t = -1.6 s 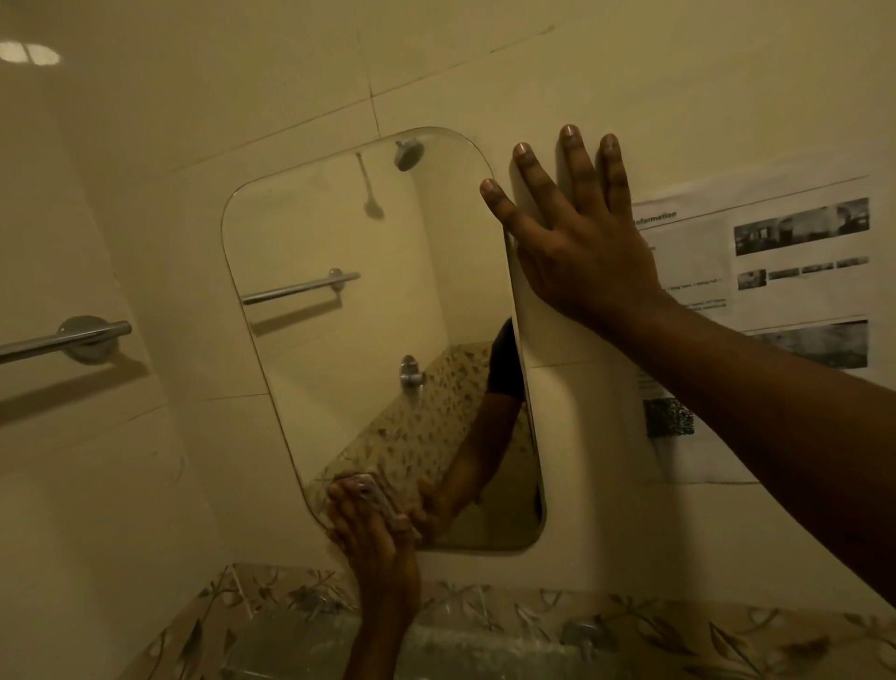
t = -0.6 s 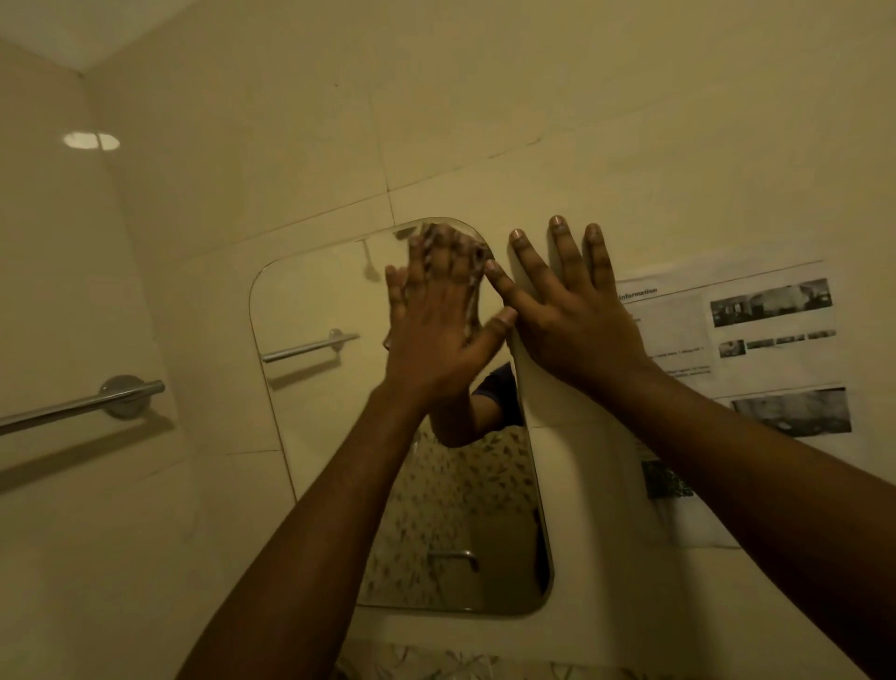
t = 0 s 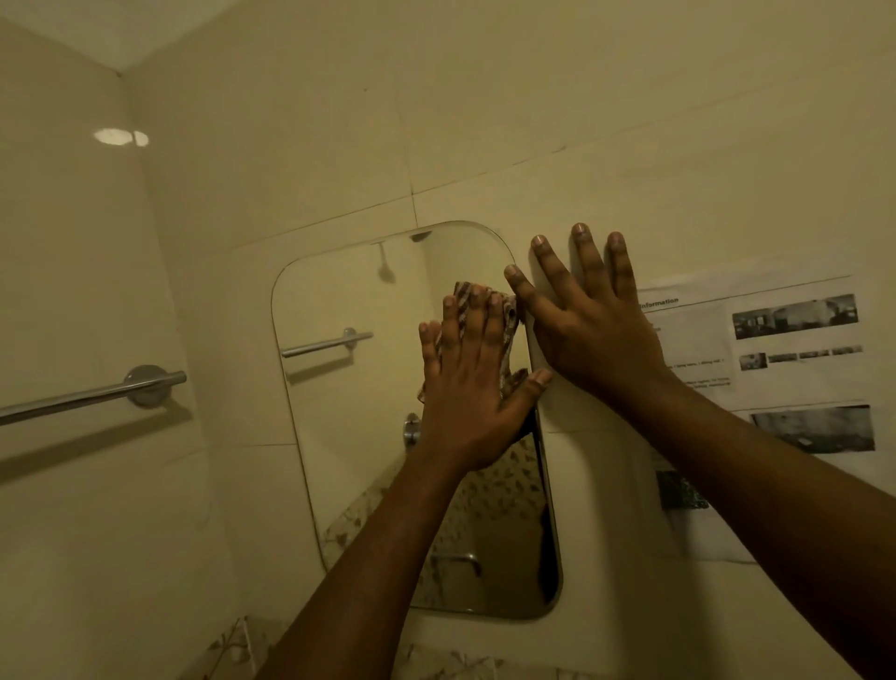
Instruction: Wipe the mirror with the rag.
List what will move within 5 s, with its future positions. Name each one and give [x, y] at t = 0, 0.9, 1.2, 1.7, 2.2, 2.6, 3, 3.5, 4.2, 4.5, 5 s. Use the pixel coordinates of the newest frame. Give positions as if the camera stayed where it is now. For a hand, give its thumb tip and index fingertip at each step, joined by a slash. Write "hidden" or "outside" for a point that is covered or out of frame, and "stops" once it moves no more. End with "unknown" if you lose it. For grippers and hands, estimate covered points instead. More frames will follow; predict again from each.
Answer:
striped rag: [483, 322] [503, 471] [506, 497] [473, 455] [387, 298] [324, 293] [313, 343] [343, 412] [427, 408] [465, 404] [497, 403]
left hand: [536, 367]/[494, 298] [555, 531]/[517, 456] [559, 555]/[516, 481] [520, 497]/[484, 436] [421, 322]/[383, 269] [333, 287]/[299, 255] [308, 325]/[274, 304] [355, 407]/[314, 386] [451, 427]/[409, 391] [491, 425]/[453, 385] [527, 427]/[496, 385]

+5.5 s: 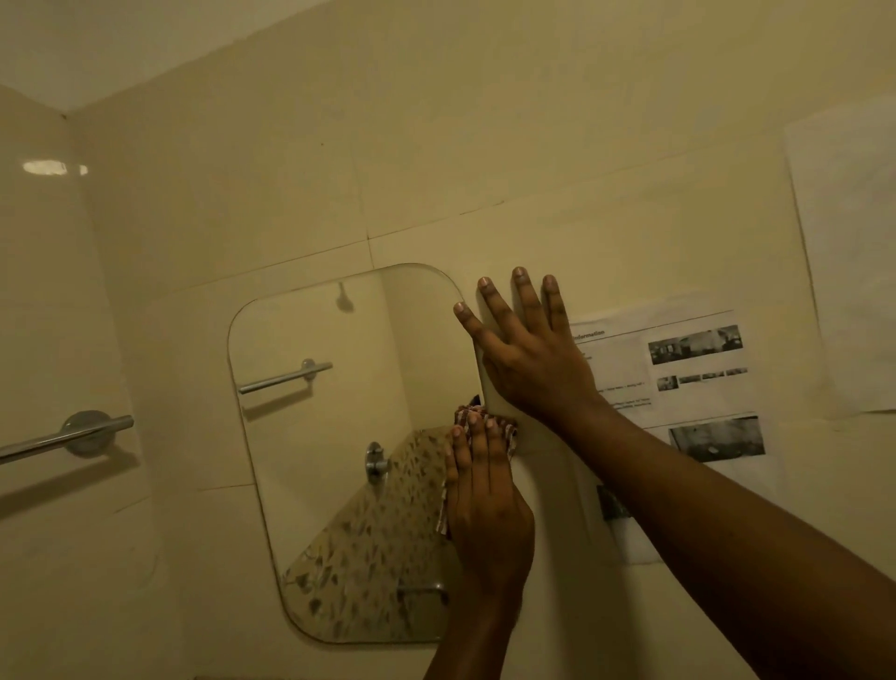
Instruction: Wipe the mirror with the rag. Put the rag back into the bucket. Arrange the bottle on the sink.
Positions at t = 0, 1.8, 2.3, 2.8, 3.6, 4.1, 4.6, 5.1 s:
striped rag: [479, 437] hidden outside outside outside outside outside hidden
right hand: [487, 340]/[471, 294] outside outside outside outside outside outside outside

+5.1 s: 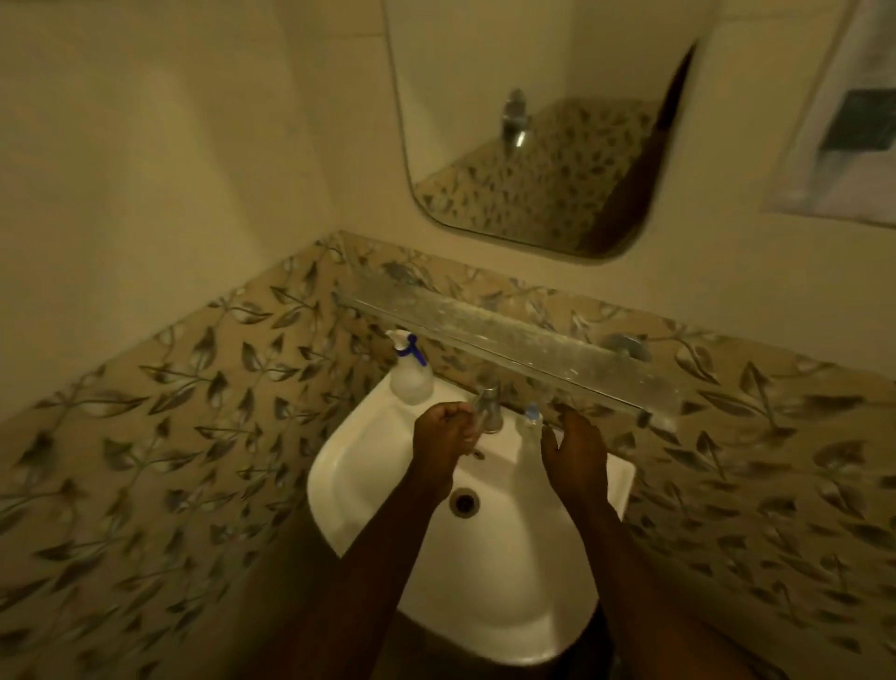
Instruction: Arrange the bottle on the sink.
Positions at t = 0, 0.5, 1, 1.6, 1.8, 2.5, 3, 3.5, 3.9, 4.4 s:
small clear bottle with blue cap: [532, 426] [520, 423] [507, 419] [430, 400] [441, 391] stops
left hand: [469, 416]/[473, 413] [409, 387]/[407, 385] [454, 441]/[454, 421] [448, 407]/[432, 397] [455, 400]/[437, 388] [421, 396]/[403, 389] [418, 362]/[401, 352] [415, 368]/[394, 349] [423, 362]/[395, 354] [427, 367]/[399, 361]
right hand: [548, 432]/[559, 413] [532, 417]/[531, 407] [504, 427]/[509, 419] [454, 412]/[457, 391] [499, 454]/[498, 436] [521, 476]/[517, 458] [515, 497]/[510, 474] [507, 506]/[501, 488] [503, 517]/[497, 496] [498, 518]/[490, 498]

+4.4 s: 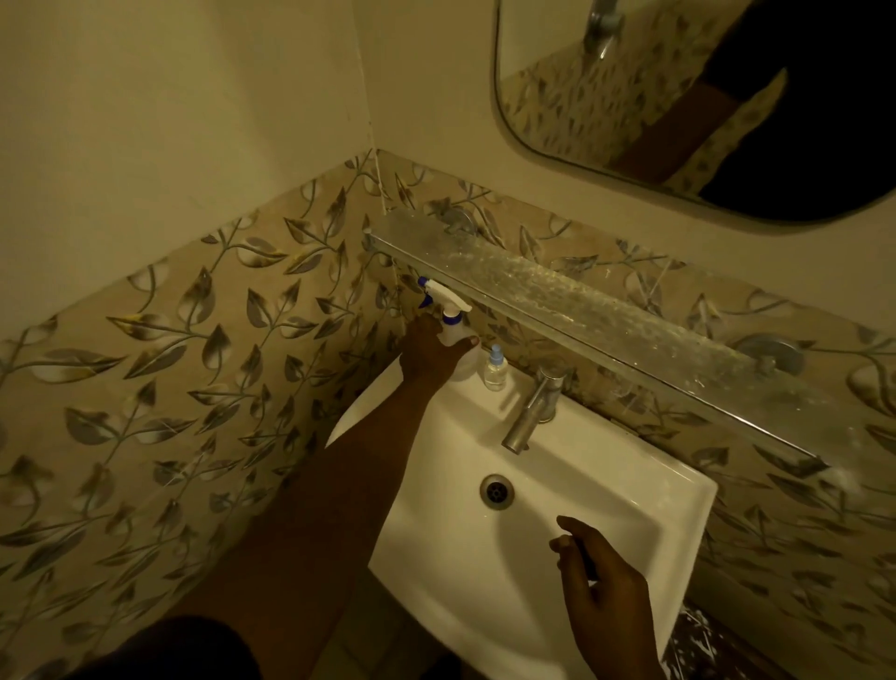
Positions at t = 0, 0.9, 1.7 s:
left hand: [475, 340]/[439, 327] [472, 365]/[452, 345] [515, 378]/[495, 365]

